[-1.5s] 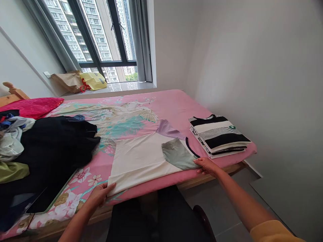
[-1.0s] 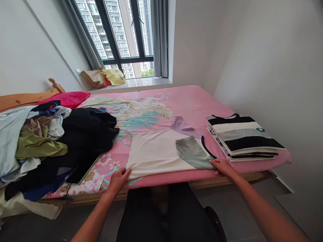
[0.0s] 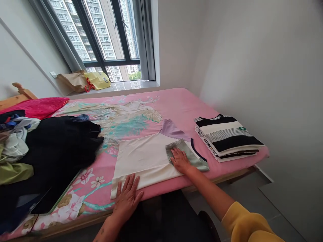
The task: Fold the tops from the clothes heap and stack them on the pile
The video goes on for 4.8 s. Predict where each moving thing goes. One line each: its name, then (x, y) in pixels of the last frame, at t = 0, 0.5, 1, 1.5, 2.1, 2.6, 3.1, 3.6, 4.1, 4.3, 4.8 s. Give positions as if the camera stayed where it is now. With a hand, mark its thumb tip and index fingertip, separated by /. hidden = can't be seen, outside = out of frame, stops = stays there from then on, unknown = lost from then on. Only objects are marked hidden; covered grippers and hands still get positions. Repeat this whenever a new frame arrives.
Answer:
cream T-shirt with green and lilac sleeves: (154, 159) (154, 159) (154, 159) (154, 159) (154, 158) (153, 160) (150, 160) (151, 166) stops
left hand: (141, 191)/(139, 177) (151, 176)/(153, 168) (144, 159)/(143, 152) (127, 146)/(128, 141) (124, 145)/(127, 142) (123, 145)/(125, 144) (116, 155)/(120, 155) (118, 166)/(122, 166) (119, 165)/(122, 165) (119, 166)/(122, 165) (118, 168)/(121, 167)
right hand: (171, 158)/(171, 151) (169, 153)/(172, 143) (171, 152)/(175, 143) (168, 150)/(168, 142) (168, 127)/(172, 125) unknown

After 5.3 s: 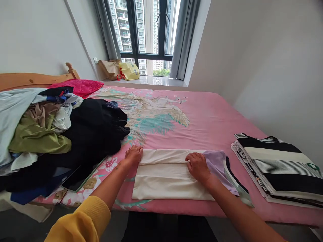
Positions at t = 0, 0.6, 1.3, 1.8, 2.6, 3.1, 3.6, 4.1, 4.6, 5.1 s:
cream T-shirt with green and lilac sleeves: (182, 175) (181, 174) (181, 174) (180, 172) (194, 173) (196, 170) (189, 167) (195, 170) stops
left hand: (142, 150)/(143, 152) (142, 151)/(144, 147) (145, 163)/(146, 164) (155, 159)/(153, 149) (231, 195)/(232, 182) (230, 167)/(229, 167) (229, 184)/(233, 184) (220, 191)/(224, 182) (217, 187)/(214, 188) (235, 194)/(235, 188)
right hand: (191, 163)/(186, 162) (188, 164)/(182, 161) (189, 159)/(188, 162) (196, 150)/(192, 148) (246, 187)/(239, 183) (220, 178)/(213, 167) (218, 160)/(216, 150) (241, 153)/(234, 148) (218, 161)/(218, 151) (236, 157)/(229, 153)

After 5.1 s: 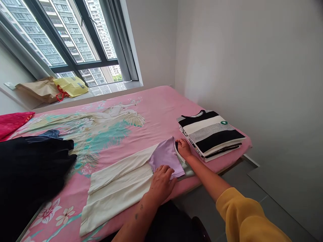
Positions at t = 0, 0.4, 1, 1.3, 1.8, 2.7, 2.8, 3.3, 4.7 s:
left hand: (174, 179)/(174, 174) (181, 176)/(182, 175) (180, 177)/(182, 176) (179, 177)/(182, 177) (179, 177)/(181, 177) (179, 178)/(182, 177) (178, 178)/(181, 177) (178, 178)/(181, 177) (123, 224)/(119, 207)
right hand: (180, 143)/(176, 141) (176, 143)/(174, 141) (170, 138)/(173, 140) (172, 138)/(173, 139) (173, 136)/(174, 135) (160, 149)/(167, 140) (161, 148)/(168, 139) (160, 149)/(166, 141) (167, 178)/(167, 166)

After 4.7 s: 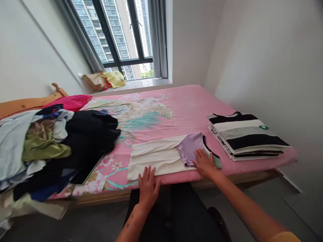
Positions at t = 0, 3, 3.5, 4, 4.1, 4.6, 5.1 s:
cream T-shirt with green and lilac sleeves: (169, 156) (189, 148) stops
left hand: (157, 179)/(154, 168) (206, 144)/(200, 137) (201, 144)/(198, 137) (203, 147)/(201, 140) (202, 147)/(201, 140) (210, 156)/(206, 144) (195, 155)/(193, 144)

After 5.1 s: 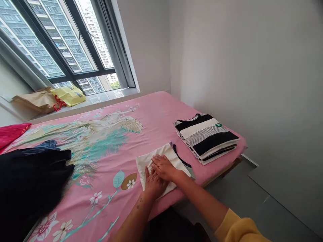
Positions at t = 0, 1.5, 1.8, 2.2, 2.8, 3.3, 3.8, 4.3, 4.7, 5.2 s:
cream T-shirt with green and lilac sleeves: (161, 169) (158, 176) (157, 171) (118, 136) (129, 182) (130, 209) (134, 202) stops
left hand: (168, 177)/(165, 164) (148, 199)/(146, 199) (140, 186)/(141, 186) (95, 151)/(98, 147) (108, 218)/(116, 208) outside (116, 232)/(109, 218) (122, 198)/(116, 187) (119, 187)/(113, 179) (117, 194)/(108, 186)
right hand: (154, 164)/(152, 158) (146, 164)/(143, 165) (145, 155)/(142, 155) (134, 129)/(134, 128) (157, 184)/(149, 184) (161, 212)/(154, 207) (151, 200)/(151, 186) (140, 186)/(143, 171) (139, 174)/(142, 162) (146, 173)/(150, 162)

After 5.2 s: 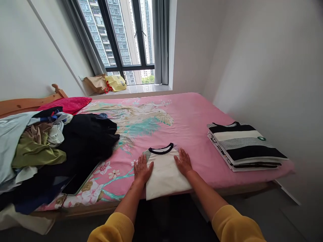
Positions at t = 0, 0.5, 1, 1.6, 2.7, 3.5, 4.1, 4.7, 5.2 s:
left hand: (152, 162)/(145, 155) (142, 188)/(142, 179) (143, 206)/(145, 198) (148, 198)/(147, 200) (150, 199)/(146, 204) (150, 202)/(148, 204) (148, 202)/(147, 204) (156, 203)/(154, 188) (165, 191)/(164, 177)
right hand: (176, 156)/(180, 149) (193, 178)/(189, 175) (191, 184)/(190, 184) (189, 183)/(191, 187) (189, 184)/(191, 190) (190, 188)/(190, 191) (194, 187)/(195, 191) (183, 200)/(184, 184) (171, 192)/(170, 178)

